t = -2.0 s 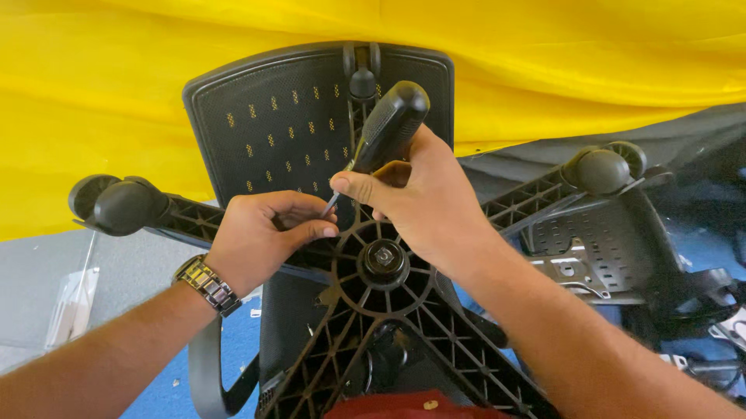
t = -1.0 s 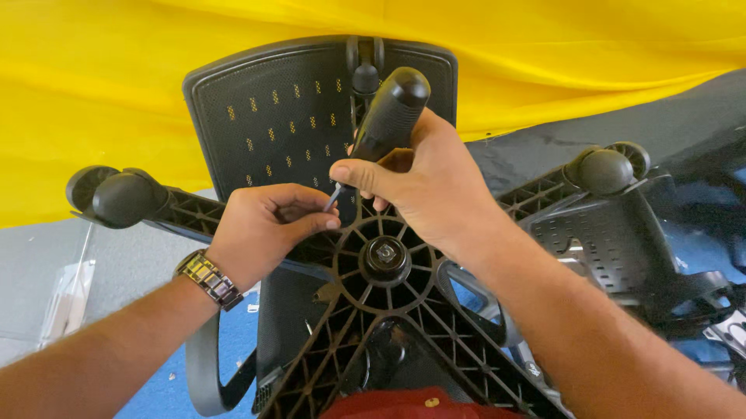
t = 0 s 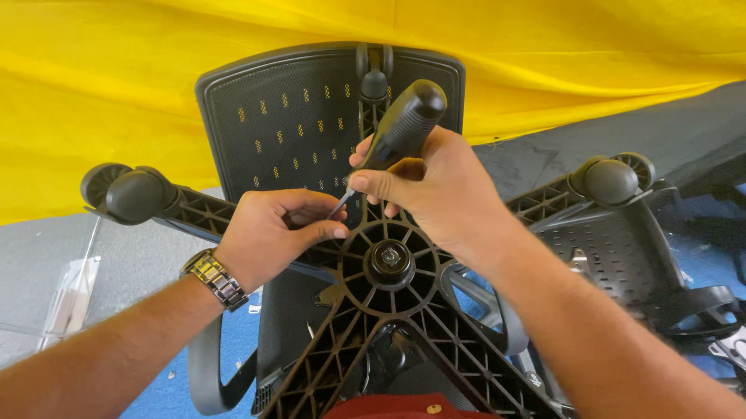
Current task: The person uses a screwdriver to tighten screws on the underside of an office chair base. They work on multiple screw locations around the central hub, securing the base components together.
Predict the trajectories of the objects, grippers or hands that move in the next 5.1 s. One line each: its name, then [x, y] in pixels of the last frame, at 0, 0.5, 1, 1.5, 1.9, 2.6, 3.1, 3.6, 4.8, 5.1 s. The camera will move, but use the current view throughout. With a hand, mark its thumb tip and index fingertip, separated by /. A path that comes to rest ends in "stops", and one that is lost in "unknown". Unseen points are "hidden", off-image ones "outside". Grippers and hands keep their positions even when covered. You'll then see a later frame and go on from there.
black-handled screwdriver: [386, 143] [391, 143] [387, 144] [386, 139] [376, 137] [390, 139] [364, 127] [380, 132] stops
left hand: [338, 231]/[341, 209] [338, 224]/[339, 206] [342, 228]/[339, 207] [343, 226]/[339, 210] [335, 225]/[337, 209] [336, 221]/[333, 217] [331, 210]/[339, 211] [333, 221]/[336, 213] [338, 223]/[340, 213] [340, 226]/[340, 215]
right hand: [354, 183]/[360, 161] [355, 181]/[365, 157] [351, 177]/[374, 155] [348, 170]/[376, 134] [348, 176]/[361, 146] [346, 177]/[367, 164] [360, 170]/[356, 154] [355, 174]/[351, 136] [344, 181]/[359, 155] [335, 173]/[352, 162]

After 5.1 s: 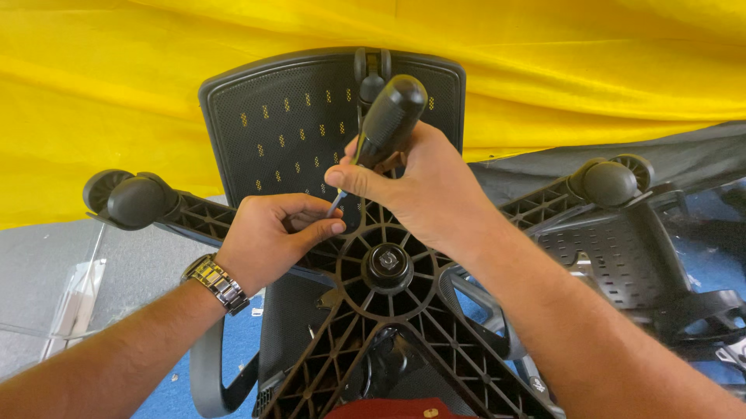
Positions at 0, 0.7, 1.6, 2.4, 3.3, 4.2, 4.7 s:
black-handled screwdriver: [377, 140] [379, 143] [371, 137] [386, 152] [373, 148] [382, 151] [383, 149]
right hand: [329, 177]/[346, 166] [343, 178]/[342, 157] [353, 180]/[346, 147] [353, 188]/[349, 156] [348, 198]/[350, 180] [348, 193]/[348, 160] [352, 187]/[346, 162]

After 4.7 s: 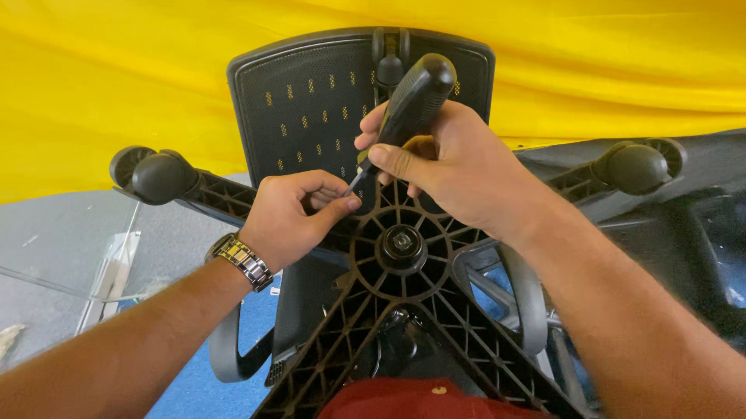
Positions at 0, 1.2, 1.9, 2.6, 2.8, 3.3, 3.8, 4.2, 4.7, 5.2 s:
black-handled screwdriver: [399, 122] [391, 121] [394, 121] [382, 118] [389, 119] [392, 125] [393, 123] [401, 128] [398, 127] [396, 123]
right hand: [366, 153]/[361, 131] [359, 167]/[361, 135] [367, 165]/[383, 146] [368, 163]/[359, 133] [366, 165]/[378, 134] [361, 172]/[360, 132] [357, 165]/[361, 144] [364, 174]/[363, 155] [362, 170]/[365, 144] [364, 166]/[382, 144]

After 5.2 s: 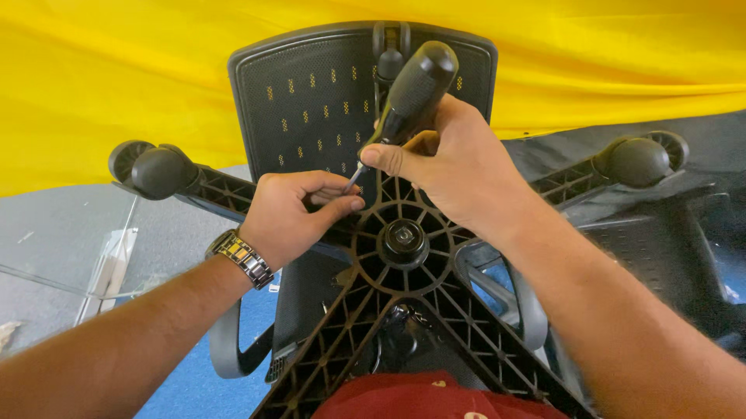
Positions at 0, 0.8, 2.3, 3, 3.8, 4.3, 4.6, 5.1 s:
black-handled screwdriver: [399, 115] [401, 121] [411, 130] [403, 127] [455, 105] [411, 156] [408, 154] [387, 150]
left hand: [357, 204]/[354, 190] [349, 203]/[351, 194] [351, 204]/[351, 198] [351, 201]/[349, 191] [328, 255]/[334, 244] [363, 292]/[362, 274] [370, 282]/[371, 273] [361, 286]/[366, 281]
right hand: [367, 158]/[385, 137] [369, 165]/[368, 145] [361, 179]/[364, 144] [368, 176]/[370, 141] [421, 128]/[421, 122] [383, 190]/[376, 183] [392, 179]/[370, 163] [370, 200]/[358, 175]

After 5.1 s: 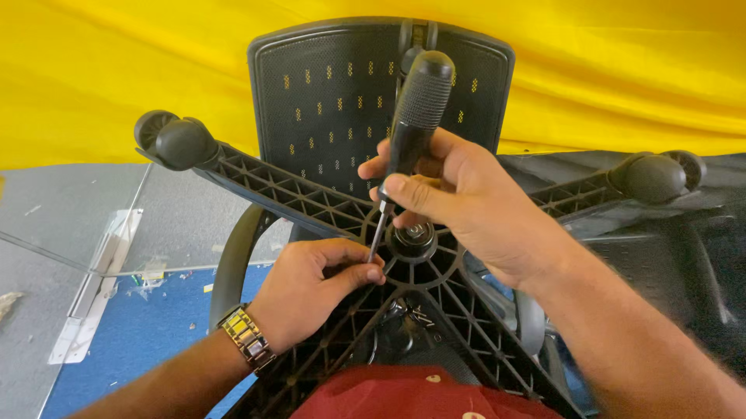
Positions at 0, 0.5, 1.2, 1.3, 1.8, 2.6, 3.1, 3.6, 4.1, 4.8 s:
black-handled screwdriver: [409, 140] [415, 143] [408, 140] [406, 138] [408, 144] [394, 140] [401, 138] [406, 138] stops
right hand: [391, 185]/[380, 161] [386, 177]/[385, 164] [401, 171]/[382, 142] [395, 172]/[384, 159] [386, 181]/[383, 162] [369, 184]/[378, 167] [364, 183]/[370, 155] [368, 178]/[373, 164] [360, 182]/[369, 158] [393, 172]/[369, 143]

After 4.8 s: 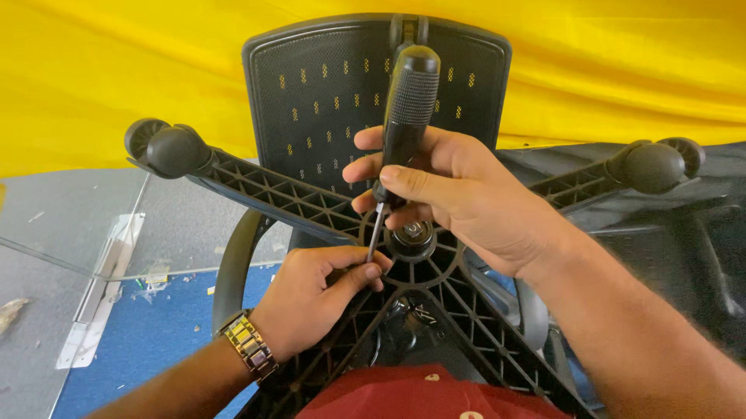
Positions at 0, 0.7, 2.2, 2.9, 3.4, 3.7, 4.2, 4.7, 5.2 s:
black-handled screwdriver: [401, 136] [396, 136] [382, 133] [400, 139] [400, 139] [390, 138] stops
right hand: [385, 176]/[361, 145] [365, 185]/[369, 164] [372, 183]/[366, 167] [366, 186]/[365, 162] [370, 184]/[363, 161] [362, 193]/[366, 167] [363, 189]/[364, 163] [366, 187]/[372, 162] [365, 188]/[370, 159]

